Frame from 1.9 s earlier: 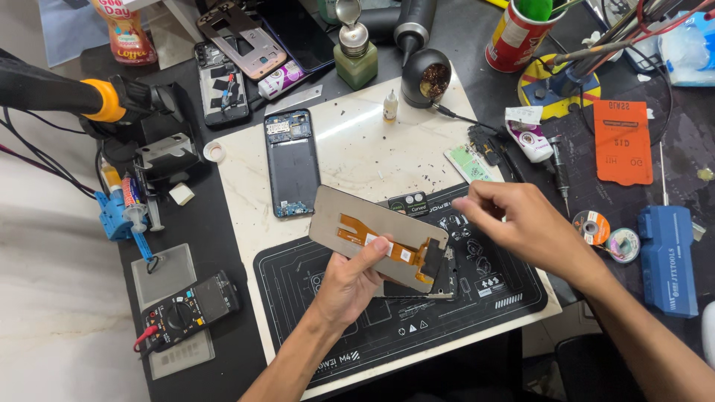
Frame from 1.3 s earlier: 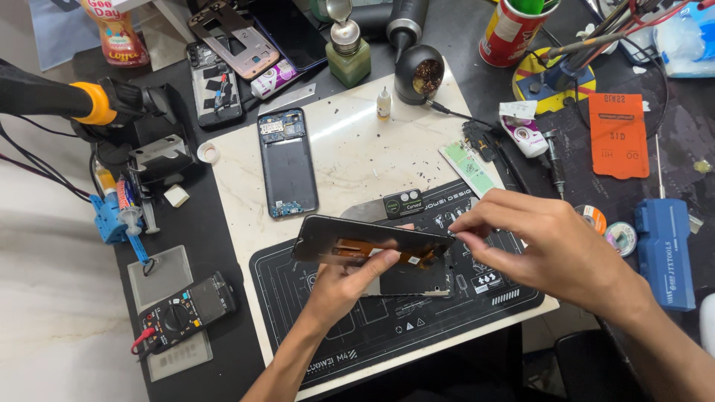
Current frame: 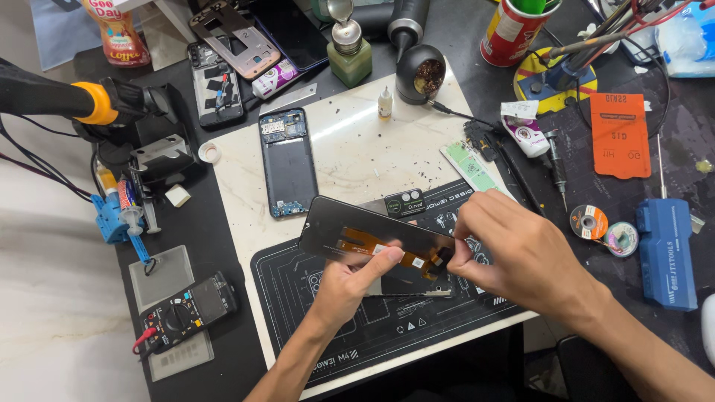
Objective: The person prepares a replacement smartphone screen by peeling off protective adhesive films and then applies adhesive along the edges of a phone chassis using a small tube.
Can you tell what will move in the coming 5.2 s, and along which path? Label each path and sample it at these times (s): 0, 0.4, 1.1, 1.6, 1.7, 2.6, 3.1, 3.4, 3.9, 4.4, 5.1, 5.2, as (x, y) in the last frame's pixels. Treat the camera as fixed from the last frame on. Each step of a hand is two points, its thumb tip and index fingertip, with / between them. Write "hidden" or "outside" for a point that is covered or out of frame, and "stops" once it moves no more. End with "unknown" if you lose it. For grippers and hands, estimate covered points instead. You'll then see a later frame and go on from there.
left hand: (393, 255)/(400, 251) (389, 259)/(394, 250) (388, 259)/(399, 246) (387, 259)/(396, 246) (388, 258)/(397, 247) (385, 258)/(395, 245) (381, 254)/(395, 233) (387, 256)/(395, 240) (390, 261)/(396, 255) (401, 267)/(402, 262) stops
right hand: (458, 249)/(470, 236) (463, 253)/(470, 249) (462, 245)/(473, 250) (469, 235)/(479, 243) (467, 234)/(479, 242) (493, 200)/(507, 219) (467, 213)/(451, 203) (471, 204)/(461, 200) (467, 254)/(454, 233) (464, 265)/(464, 253) (455, 263)/(466, 247) (454, 263)/(468, 248)

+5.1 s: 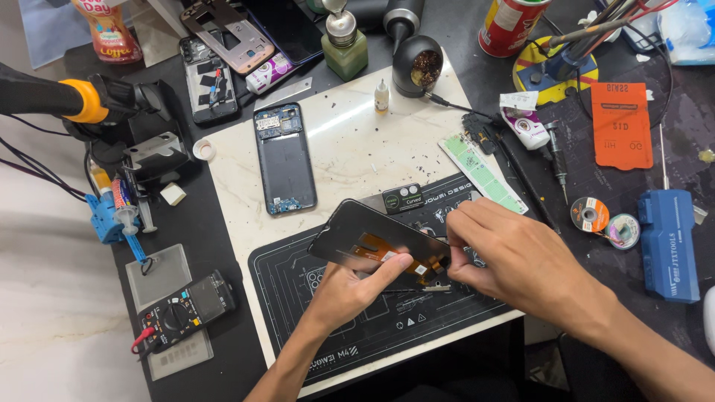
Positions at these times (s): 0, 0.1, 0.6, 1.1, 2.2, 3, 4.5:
smartphone screen panel with orange flex cable: (379, 243) (377, 240) (367, 231) (364, 228) (365, 230) (353, 217) (355, 249)
left hand: (405, 262)/(405, 257) (403, 259)/(404, 254) (376, 239)/(385, 226) (365, 230)/(378, 217) (367, 231)/(380, 217) (350, 217)/(375, 208) (384, 255)/(387, 241)
right hand: (454, 258)/(466, 243) (453, 259)/(467, 243) (468, 208)/(479, 230) (445, 234)/(439, 234) (446, 235)/(443, 244) (429, 246)/(427, 256) (433, 244)/(445, 243)

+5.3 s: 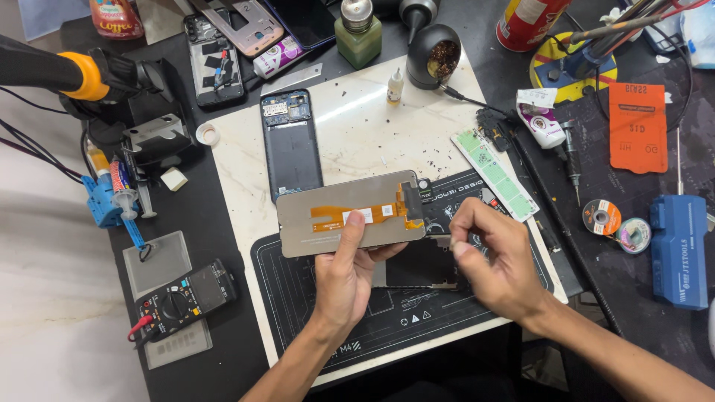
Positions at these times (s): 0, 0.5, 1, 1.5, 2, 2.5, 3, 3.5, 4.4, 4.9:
smartphone screen panel with orange flex cable: (351, 213) (354, 213) (352, 214) (404, 204) (423, 259) (414, 266) (409, 283) (414, 285) (417, 277) (405, 288)
left hand: (353, 216)/(375, 203) (352, 216)/(376, 203) (353, 217)/(388, 202) (396, 269)/(405, 226) (424, 258)/(428, 222) (422, 255)/(427, 220) (412, 263)/(424, 244) (419, 272)/(429, 249) (420, 270)/(427, 244) (411, 263)/(427, 237)
right hand: (457, 246)/(465, 245) (437, 222)/(440, 208) (433, 231)/(428, 237) (488, 178)/(474, 187) (471, 196)/(457, 200) (462, 211)/(443, 209) (481, 216)/(469, 211) (477, 237)/(469, 238) stops

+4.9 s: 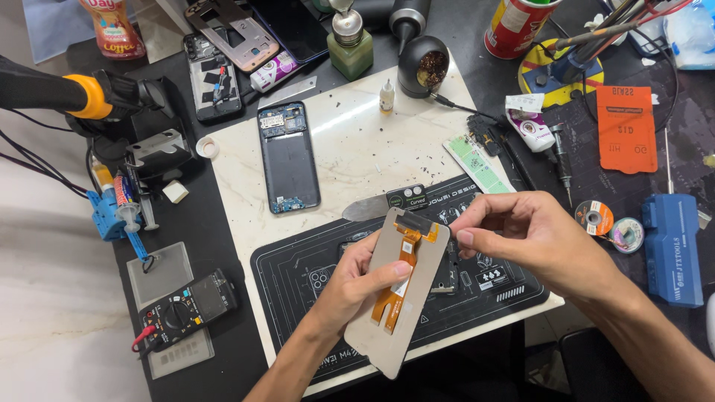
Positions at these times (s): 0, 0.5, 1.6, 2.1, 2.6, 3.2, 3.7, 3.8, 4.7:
smartphone screen panel with orange flex cable: (398, 291) (398, 287) (392, 263) (397, 262) (401, 260) (402, 264) (399, 266) (399, 266) (386, 250)
left hand: (403, 267)/(420, 242) (402, 263)/(418, 238) (382, 233)/(399, 217) (387, 237)/(400, 218) (408, 253)/(407, 224) (398, 245)/(406, 223) (394, 242)/(406, 220) (394, 242)/(406, 220) (375, 225)/(388, 207)
right hand: (466, 237)/(457, 240) (452, 239)/(447, 244) (434, 259)/(432, 267) (434, 256)/(434, 265) (437, 264)/(447, 261) (441, 257)/(454, 252) (451, 238)/(457, 244) (455, 231)/(462, 238) (456, 205)/(470, 239)

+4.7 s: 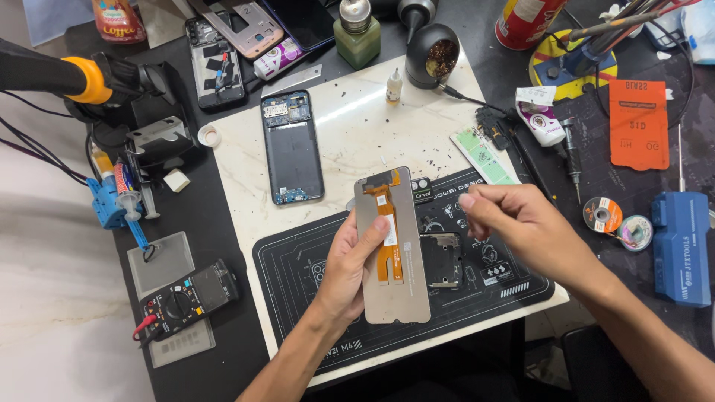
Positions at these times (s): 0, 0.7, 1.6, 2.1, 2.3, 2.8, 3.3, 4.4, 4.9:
smartphone screen panel with orange flex cable: (392, 246) (389, 242) (380, 207) (380, 209) (383, 209) (387, 213) (387, 212) (378, 209) (387, 212)
left hand: (381, 220)/(394, 201) (375, 217)/(389, 199) (398, 241)/(384, 189) (397, 239)/(389, 195) (398, 241)/(387, 197) (404, 251)/(385, 193) (407, 251)/(384, 196) (401, 244)/(380, 194) (401, 246)/(383, 191)
right hand: (465, 200)/(478, 236) (467, 204)/(459, 205) (458, 217)/(448, 201) (454, 225)/(450, 204) (453, 238)/(446, 229) (452, 255)/(449, 260) (453, 259)/(451, 256) (447, 258)/(459, 250) (455, 238)/(460, 245)

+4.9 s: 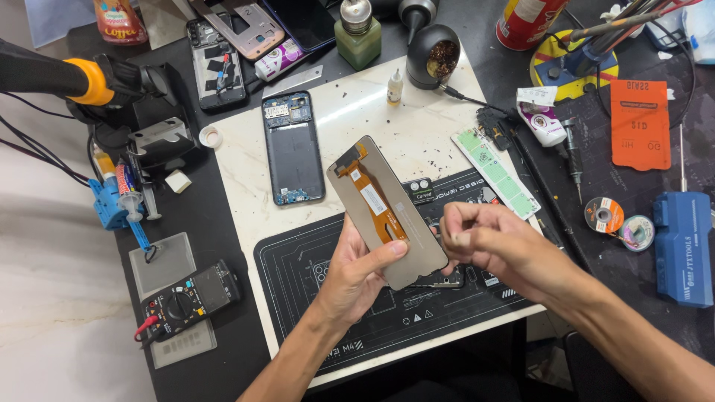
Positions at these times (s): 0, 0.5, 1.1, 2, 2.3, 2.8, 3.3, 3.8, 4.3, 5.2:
smartphone screen panel with orange flex cable: (387, 212) (385, 214) (385, 214) (388, 214) (386, 213) (385, 213) (386, 214) (378, 209) (364, 204) (370, 211)
left hand: (401, 246)/(383, 191) (399, 248)/(389, 197) (399, 250)/(382, 191) (409, 256)/(388, 203) (409, 253)/(387, 207) (403, 250)/(381, 194) (397, 245)/(383, 191) (391, 236)/(382, 190) (395, 239)/(352, 190) (409, 252)/(396, 222)
right hand: (455, 237)/(460, 245) (470, 216)/(487, 243) (456, 252)/(444, 233) (455, 264)/(459, 256) (443, 264)/(461, 249) (456, 260)/(466, 253) (456, 227)/(458, 248) (444, 243)/(442, 256) (441, 233)/(442, 241) (452, 225)/(466, 230)

